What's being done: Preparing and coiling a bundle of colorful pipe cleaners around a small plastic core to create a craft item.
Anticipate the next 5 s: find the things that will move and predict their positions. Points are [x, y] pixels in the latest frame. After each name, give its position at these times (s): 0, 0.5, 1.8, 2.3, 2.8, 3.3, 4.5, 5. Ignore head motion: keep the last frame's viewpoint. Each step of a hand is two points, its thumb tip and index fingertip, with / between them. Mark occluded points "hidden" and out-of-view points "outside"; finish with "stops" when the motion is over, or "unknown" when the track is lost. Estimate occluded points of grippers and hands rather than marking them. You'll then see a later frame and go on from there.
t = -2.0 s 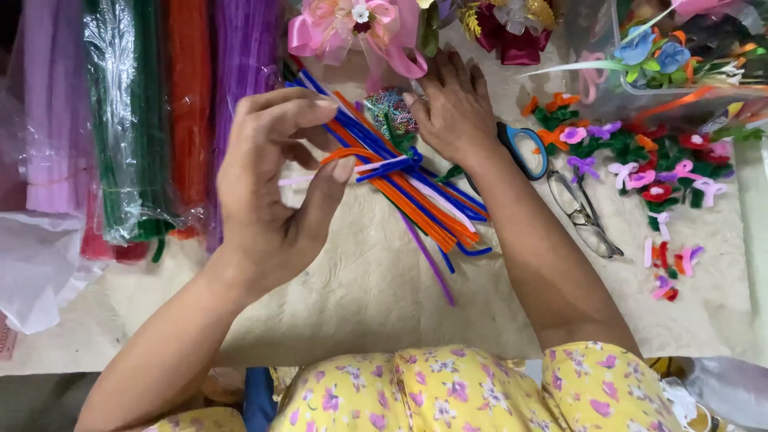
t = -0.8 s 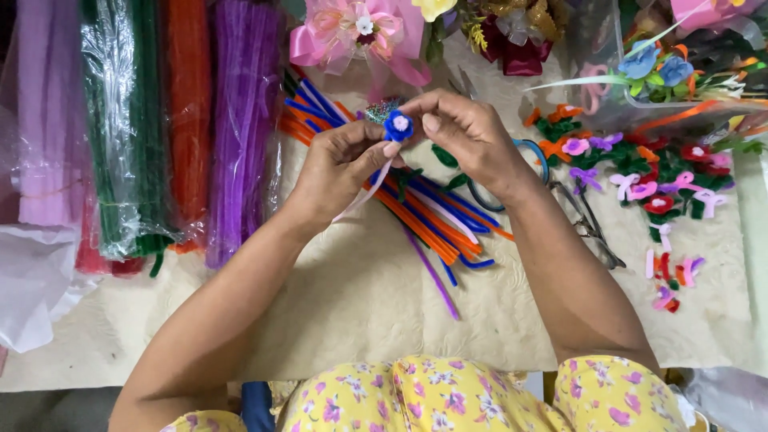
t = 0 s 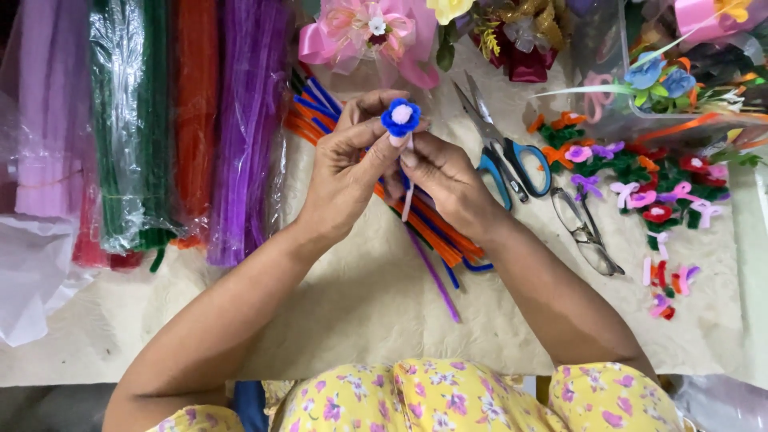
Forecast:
blue pipe-cleaner flower with pink center and stem: [401, 116] [397, 135] [386, 126] [348, 91] [340, 105] [350, 151] [374, 149] [337, 134]
small green pipe-cleaner leaf sprig: [444, 157] [444, 157] [444, 157] [444, 157] [444, 157] [435, 140] [434, 143] [394, 141]
loose bunch of orange and blue pipe cleaners: [415, 206] [415, 206] [415, 206] [415, 206] [415, 206] [415, 206] [415, 206] [384, 181]
left hand: [410, 131]/[419, 107] [410, 153]/[421, 133] [392, 145]/[393, 150] [358, 114]/[354, 120] [347, 125]/[356, 123] [361, 158]/[365, 161] [379, 163]/[374, 158] [345, 142]/[352, 152]
right hand: [401, 155]/[375, 171] [406, 163]/[386, 140] [392, 169]/[384, 181] [407, 153]/[382, 172] [451, 128]/[446, 123] [425, 185]/[422, 172] [439, 134]/[432, 132] [413, 173]/[404, 157]

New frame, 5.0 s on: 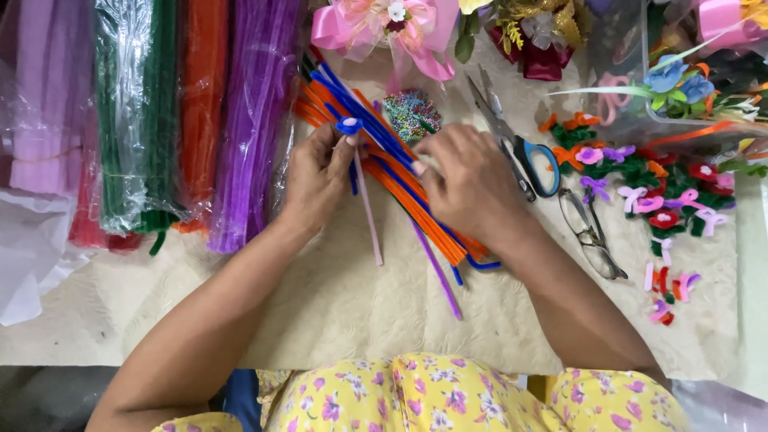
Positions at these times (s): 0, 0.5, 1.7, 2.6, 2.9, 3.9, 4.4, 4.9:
blue pipe-cleaner flower with pink center and stem: [349, 125] [352, 126] [373, 141] [346, 128] [362, 133] [431, 95] [437, 109] [424, 103]
long dark green pipe cleaner: hidden [413, 197] [397, 169] [478, 155] [481, 160] [457, 111] [459, 118] [455, 125]
loose bunch of orange and blue pipe cleaners: [400, 175] [400, 142] [381, 159] [420, 180] stops
left hand: [357, 133]/[364, 144] [355, 137]/[363, 143] [372, 153]/[376, 156] [351, 138]/[357, 138] [371, 147]/[369, 151] [421, 110]/[443, 114] [428, 125]/[431, 125] [404, 117]/[399, 143]
right hand: [424, 169]/[416, 151] [426, 171]/[424, 154] [422, 184]/[421, 179] [594, 187]/[595, 191] [573, 181]/[557, 156] [491, 109]/[491, 117] [489, 117]/[490, 126] [490, 141]/[494, 141]

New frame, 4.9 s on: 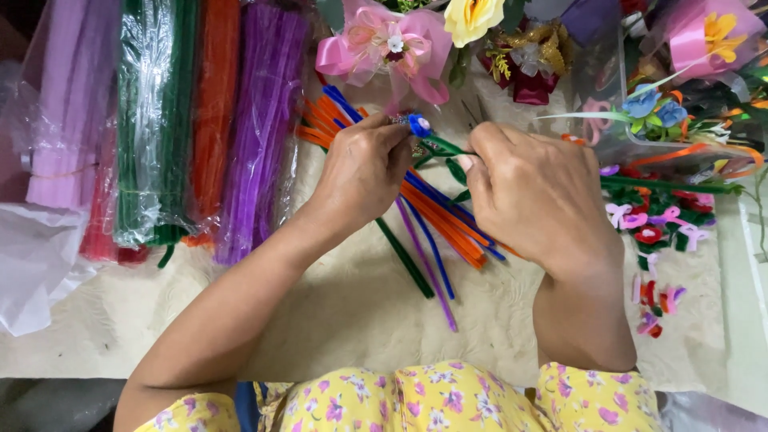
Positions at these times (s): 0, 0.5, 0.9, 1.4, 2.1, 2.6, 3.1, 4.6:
blue pipe-cleaner flower with pink center and stem: [420, 126] [472, 210] [410, 98] [434, 153] [420, 101] [471, 203] [437, 112] [415, 106]
long dark green pipe cleaner: [449, 146] [461, 168] [436, 131] [430, 165] [430, 134] [456, 180] [428, 129] [405, 132]
left hand: [402, 138]/[397, 162] [447, 203]/[432, 222] [388, 112]/[380, 140] [415, 154]/[408, 171] [401, 111]/[403, 113] [453, 202]/[445, 202] [412, 121]/[410, 126] [387, 113]/[393, 116]
right hand: [481, 161]/[484, 162] [463, 128]/[474, 142] [458, 145]/[470, 158] [454, 171]/[456, 180] [447, 152]/[460, 162] [458, 155]/[476, 170] [436, 147]/[441, 157] [417, 165]/[430, 175]

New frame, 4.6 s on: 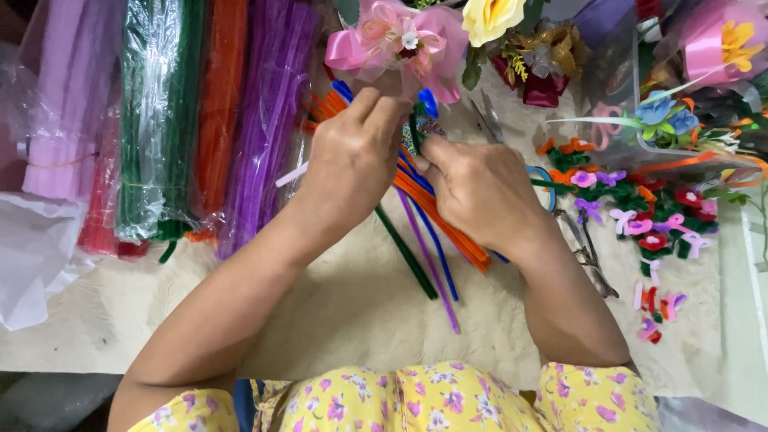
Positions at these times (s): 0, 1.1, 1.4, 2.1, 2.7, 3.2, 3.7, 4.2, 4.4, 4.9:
blue pipe-cleaner flower with pink center and stem: [427, 103] [446, 101] [431, 88] [475, 126] [475, 124] [474, 122] [450, 139] [464, 105] [453, 106] [472, 195]
long dark green pipe cleaner: [415, 130] [438, 125] [424, 118] [457, 125] [446, 153] [454, 124] [432, 148] [435, 115] [423, 118] [456, 168]
left hand: [398, 110]/[404, 113] [410, 122]/[423, 108] [390, 112]/[399, 108] [432, 129]/[432, 132] [427, 151]/[415, 170] [437, 132]/[435, 136] [413, 132]/[405, 141] [421, 109]/[418, 118] [396, 113]/[410, 106] [441, 161]/[435, 169]
right hand: [426, 163]/[438, 174] [445, 144]/[445, 167] [444, 148]/[451, 159] [465, 142]/[465, 158] [461, 162]/[476, 179] [441, 141]/[431, 163] [448, 157]/[463, 181] [423, 146]/[410, 153] [416, 145]/[433, 170] [463, 143]/[480, 170]

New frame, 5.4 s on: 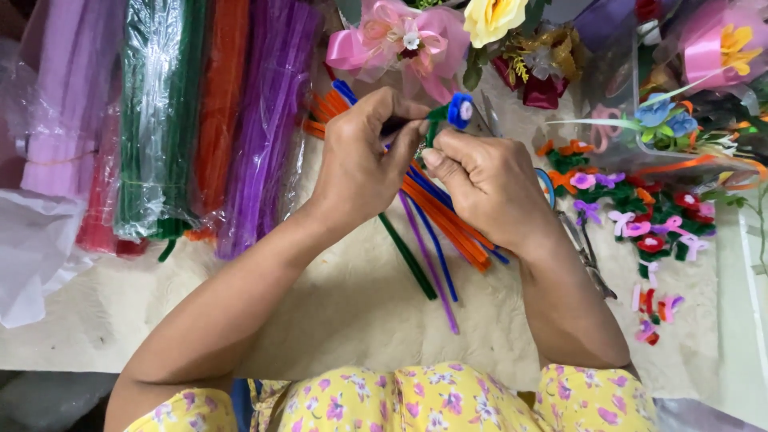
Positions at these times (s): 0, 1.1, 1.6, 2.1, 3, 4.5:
blue pipe-cleaner flower with pink center and stem: [460, 110] [448, 131] [427, 88] [415, 104] [425, 152] [418, 149]
long dark green pipe cleaner: [433, 125] [433, 141] [465, 120] [452, 114] [449, 125] [410, 167]
small green pipe-cleaner leaf sprig: [447, 155] [447, 155] [447, 155] [449, 151] [426, 176] [411, 171]
left hand: [426, 125]/[430, 112] [435, 150]/[437, 131] [430, 122]/[416, 117] [421, 134]/[413, 121] [418, 178]/[420, 160] [408, 180]/[407, 162]
right hand: [427, 145]/[437, 181] [444, 167]/[461, 198] [494, 120]/[502, 94] [465, 179]/[474, 171] [440, 177]/[436, 173] [420, 167]/[423, 163]

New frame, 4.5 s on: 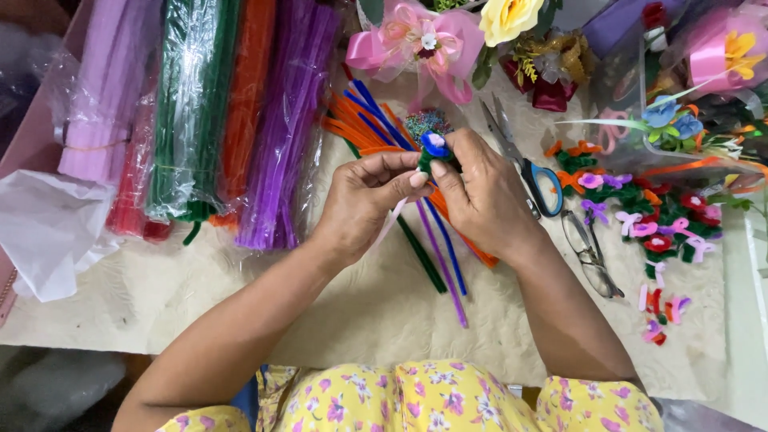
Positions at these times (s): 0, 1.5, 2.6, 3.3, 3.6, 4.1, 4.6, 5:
blue pipe-cleaner flower with pink center and stem: [434, 145] [445, 168] [446, 171] [473, 239] [462, 179] [460, 169] [482, 238] [462, 169]
long dark green pipe cleaner: [426, 162] [422, 190] [425, 184] [459, 221] [440, 183] [434, 181] [456, 227] [438, 176]
small green pipe-cleaner leaf sprig: [426, 167] [431, 178] [428, 159] [461, 223] [441, 182] [442, 175] [462, 231] [443, 174]
left hand: [424, 175]/[423, 159] [412, 177]/[416, 170] [406, 168]/[415, 166] [450, 213]/[445, 213] [428, 184]/[434, 190] [416, 183]/[419, 181] [436, 222]/[445, 229] [411, 184]/[416, 182]
right hand: [437, 161]/[439, 159] [439, 211]/[437, 213] [442, 208]/[440, 218] [469, 210]/[470, 217] [438, 190]/[451, 204] [444, 212]/[441, 218] [463, 200]/[456, 210] [433, 193]/[437, 215]

